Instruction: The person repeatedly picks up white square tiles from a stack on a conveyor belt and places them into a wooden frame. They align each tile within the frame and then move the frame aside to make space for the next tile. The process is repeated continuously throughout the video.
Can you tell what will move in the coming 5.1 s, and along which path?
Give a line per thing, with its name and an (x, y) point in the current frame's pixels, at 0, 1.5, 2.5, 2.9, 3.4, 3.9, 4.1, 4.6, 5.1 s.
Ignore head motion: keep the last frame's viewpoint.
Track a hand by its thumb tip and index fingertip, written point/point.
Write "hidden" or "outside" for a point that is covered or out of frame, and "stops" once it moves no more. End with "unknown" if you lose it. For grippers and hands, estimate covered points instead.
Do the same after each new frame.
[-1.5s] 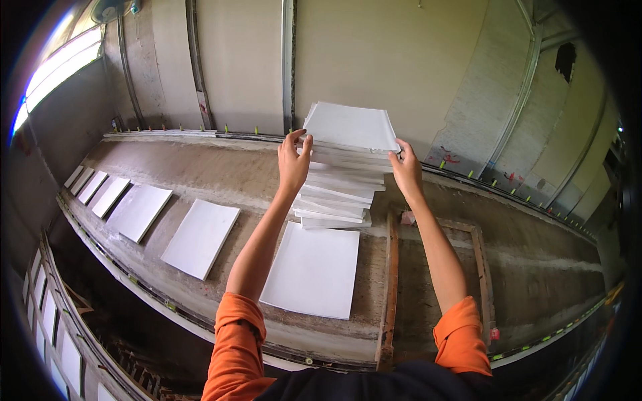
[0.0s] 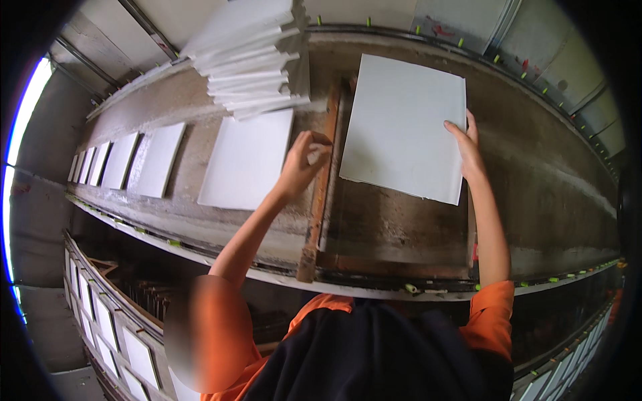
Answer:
white square tile: (404, 128) (395, 172) (394, 174) (392, 181) (394, 172) stops
wooden frame: (393, 180) (393, 180) (393, 180) (393, 180) (393, 180) (393, 180) (393, 180) (407, 183) (474, 174)
left hand: (330, 152)/(329, 141) (352, 187)/(355, 166) (389, 160)/(381, 130) (391, 123)/(368, 102) (381, 178)/(360, 147) (394, 207)/(401, 173) (381, 194)/(386, 164) (332, 167)/(319, 141) (395, 142)/(384, 110)
right hand: (448, 121)/(461, 109) (422, 163)/(440, 148) (394, 163)/(394, 140) (397, 124)/(402, 110) (406, 177)/(422, 154) (398, 192)/(407, 166) (414, 191)/(422, 167) (470, 201)/(490, 174) (518, 190)/(536, 168)

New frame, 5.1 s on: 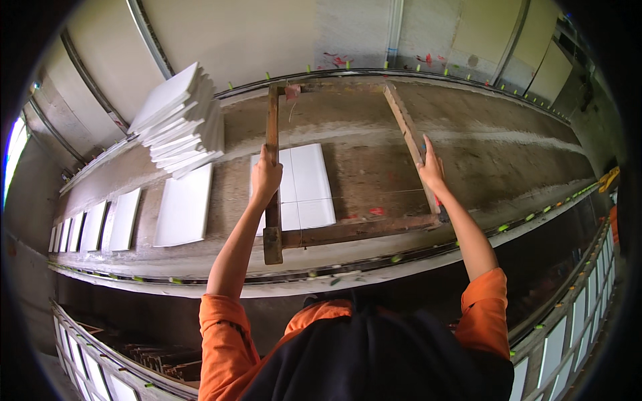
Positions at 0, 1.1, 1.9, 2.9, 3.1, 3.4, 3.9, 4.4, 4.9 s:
white square tile: (166, 97) (166, 97) (166, 97) (166, 97) (158, 101) (161, 95) (197, 90) (400, 138) (405, 170)
wooden frame: (347, 163) (407, 183) (414, 181) (411, 172) stops
left hand: (276, 165)/(263, 144) (347, 184)/(330, 167) (362, 194)/(349, 172) (141, 144)/(130, 145) (141, 131)/(134, 134) (143, 124)/(134, 124) (172, 118)/(161, 106) (363, 146)/(347, 118) (371, 173)/(363, 157)
right hand: (419, 164)/(426, 135) (455, 176)/(458, 154) (463, 186)/(462, 164) (193, 95)/(201, 82) (188, 95)/(200, 82) (192, 93)/(202, 75) (272, 98)/(279, 68) (437, 131)/(440, 115) (434, 157)/(435, 146)

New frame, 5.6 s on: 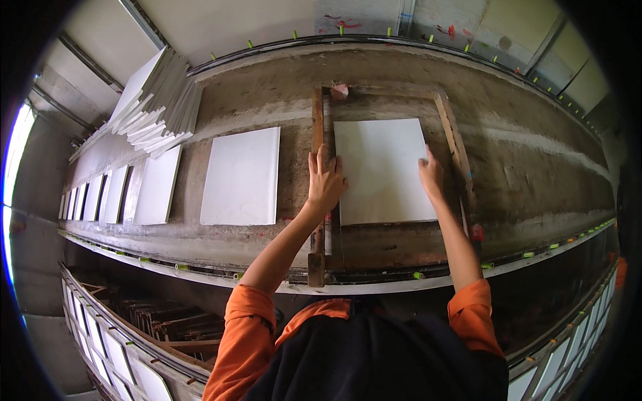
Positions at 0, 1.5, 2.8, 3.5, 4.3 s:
wooden frame: (389, 180) (388, 183) (401, 171) (488, 174) (493, 182)
left hand: (347, 181)/(338, 157) (382, 177)/(365, 143) (324, 154)/(332, 124) (444, 163)/(456, 144) (451, 175)/(461, 163)
right hand: (419, 160)/(427, 146) (402, 170)/(412, 148) (463, 175)/(478, 149) (522, 176)/(534, 157) (528, 188)/(534, 171)

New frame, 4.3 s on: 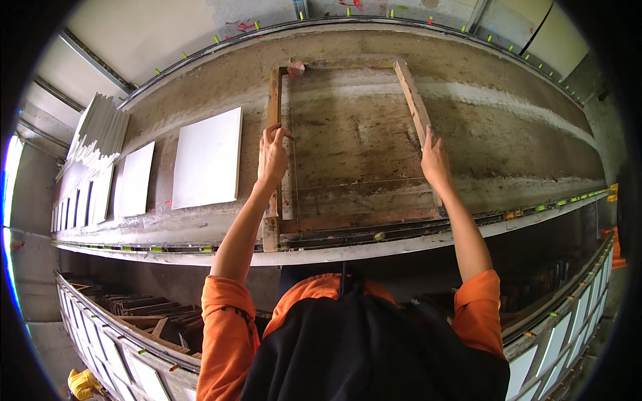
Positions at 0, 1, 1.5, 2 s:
wooden frame: (350, 148) (310, 124) stops
left hand: (277, 151)/(287, 136) (141, 278)/(135, 270) (123, 272)/(120, 269) (79, 212)/(74, 212)
right hand: (428, 149)/(433, 125) (194, 185)/(189, 178) (129, 211)/(126, 211) (96, 145)/(95, 140)

